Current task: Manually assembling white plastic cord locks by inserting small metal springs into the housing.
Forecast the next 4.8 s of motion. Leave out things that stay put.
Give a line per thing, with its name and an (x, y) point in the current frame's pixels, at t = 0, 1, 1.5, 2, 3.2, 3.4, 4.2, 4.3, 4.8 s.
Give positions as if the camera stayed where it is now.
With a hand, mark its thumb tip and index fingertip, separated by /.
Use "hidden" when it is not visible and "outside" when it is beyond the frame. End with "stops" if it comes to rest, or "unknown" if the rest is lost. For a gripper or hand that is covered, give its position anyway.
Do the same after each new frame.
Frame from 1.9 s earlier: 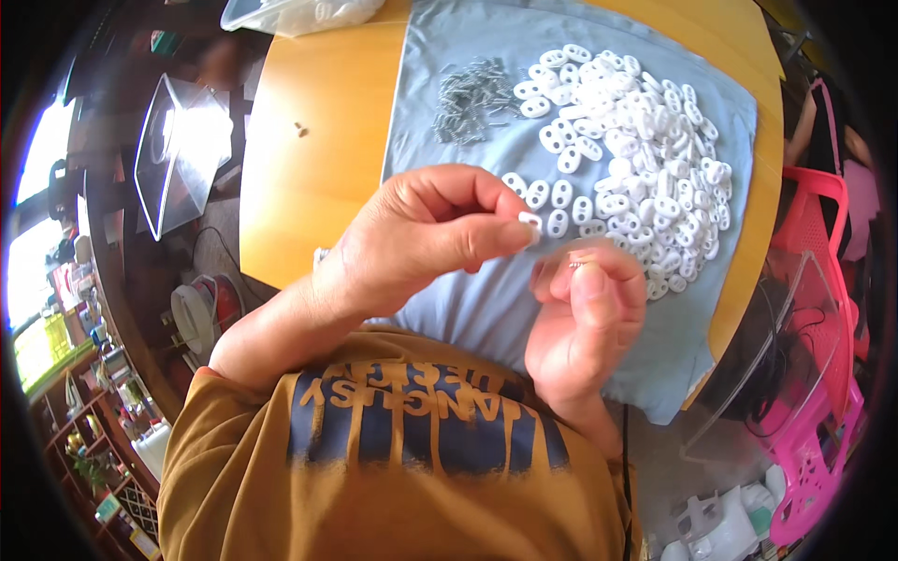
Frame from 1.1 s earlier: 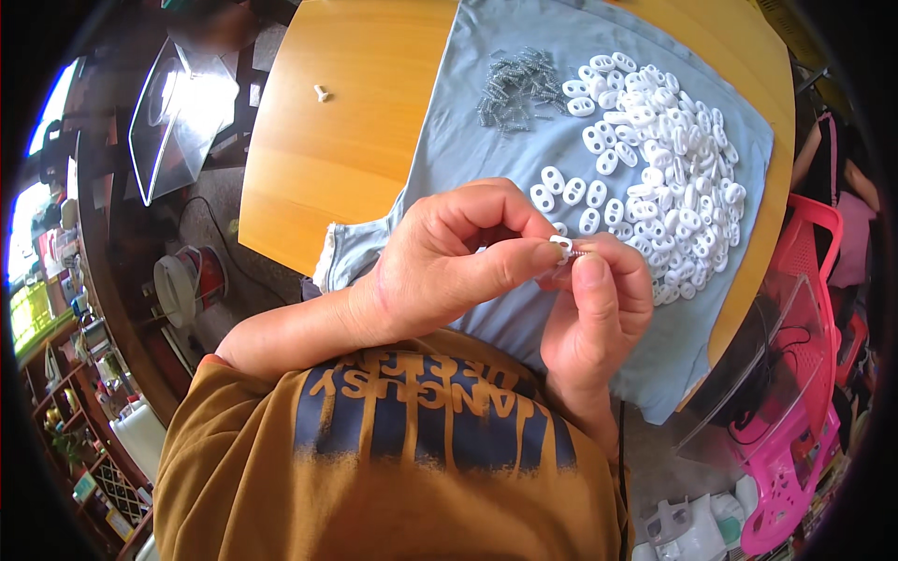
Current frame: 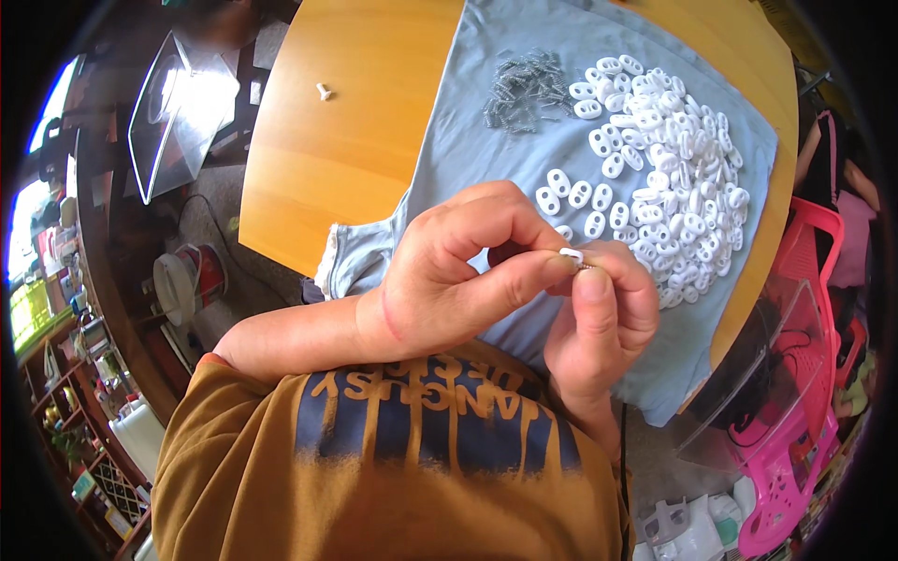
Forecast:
white plastic cord lock plunger: (571, 257) (553, 244) (546, 267) (539, 279) (533, 269) (546, 272) (566, 261) stops
small metal spring: (585, 265) (571, 270) (564, 272) (557, 286) (552, 275) (567, 280) (583, 269) stops
white plastic cord lock housing: hidden hidden hidden hidden (649, 224) (657, 261) (611, 265) (614, 266) (602, 263)
left hand: (552, 271)/(543, 268) (542, 259)/(535, 253) (531, 265)/(538, 271) (524, 272)/(528, 280) (523, 267)/(523, 273) (531, 271)/(533, 273) (557, 275)/(554, 269) stops
right hand: (583, 276)/(582, 264) (568, 261)/(563, 246) (582, 298)/(595, 251) (643, 219)/(657, 186) (652, 235)/(662, 218) (659, 267)/(680, 239) (616, 286)/(636, 252) (615, 285)/(638, 253) (604, 283)/(622, 250)

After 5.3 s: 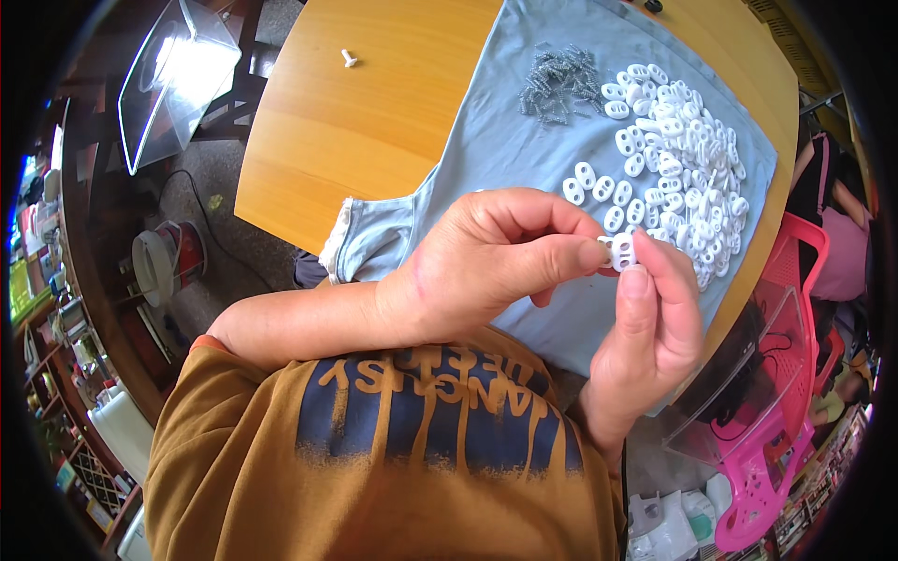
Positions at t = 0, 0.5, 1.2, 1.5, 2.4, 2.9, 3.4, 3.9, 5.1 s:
white plastic cord lock plunger: (606, 248) (594, 250) (604, 271) (605, 269) (600, 259) hidden hidden hidden hidden
white plastic cord lock housing: (623, 251) (613, 252) (621, 261) (620, 260) (607, 262) hidden hidden hidden hidden
left hand: (594, 253)/(598, 253) (587, 259)/(603, 234) (578, 278)/(608, 235) (581, 285)/(613, 233) (577, 276)/(603, 242) outside (458, 158)/(477, 137) (471, 213)/(479, 190) (521, 216)/(551, 196)
right hand: (630, 273)/(638, 240) (618, 270)/(631, 236) (598, 290)/(630, 235) (598, 290)/(628, 229) (604, 278)/(609, 235) (586, 297)/(614, 247) (600, 376)/(606, 334) unknown

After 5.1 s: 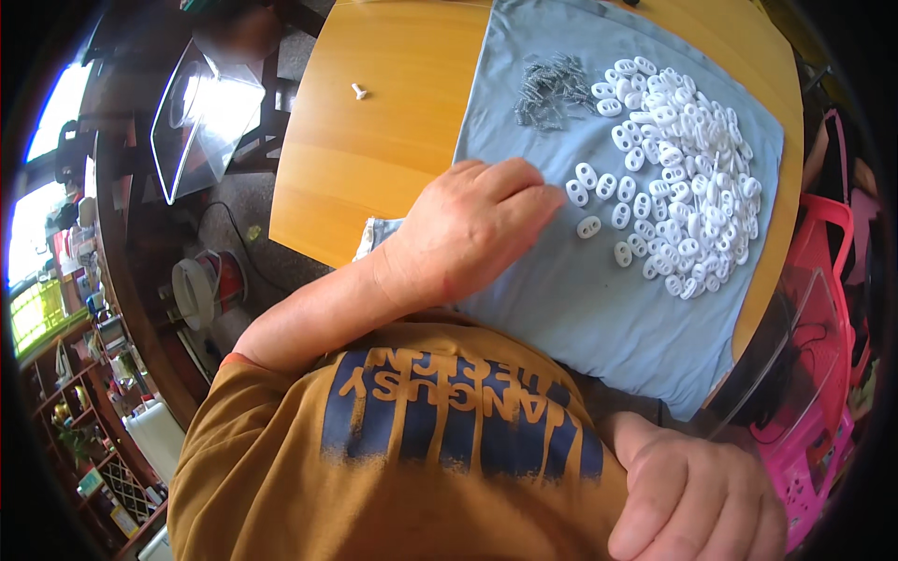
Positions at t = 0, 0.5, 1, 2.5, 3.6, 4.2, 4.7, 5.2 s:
left hand: (529, 222)/(555, 199) (571, 270)/(614, 238) (589, 296)/(642, 258) (633, 271)/(669, 256) (664, 264)/(675, 254) (658, 239)/(674, 227) (660, 245)/(668, 233) (628, 246)/(634, 231)

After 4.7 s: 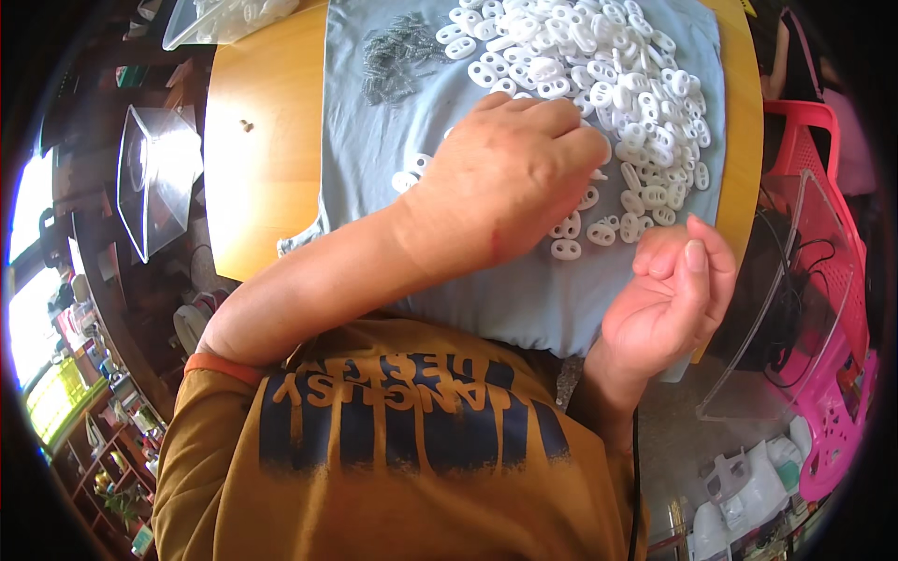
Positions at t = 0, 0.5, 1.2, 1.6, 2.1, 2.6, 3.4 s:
white plastic cord lock plunger: hidden hidden hidden hidden (366, 222) (330, 217) (330, 230)
left hand: (576, 182)/(580, 165) (527, 193)/(528, 174) (594, 209)/(587, 196) (437, 221)/(446, 194) (356, 233)/(353, 217) (325, 226)/(317, 209) (317, 241)/(330, 221)
right hand: (701, 253)/(693, 212) (687, 247)/(686, 213) (675, 231)/(675, 205) (552, 156)/(555, 131) (441, 80)/(445, 67) (439, 80)/(446, 85) (373, 242)/(367, 200)

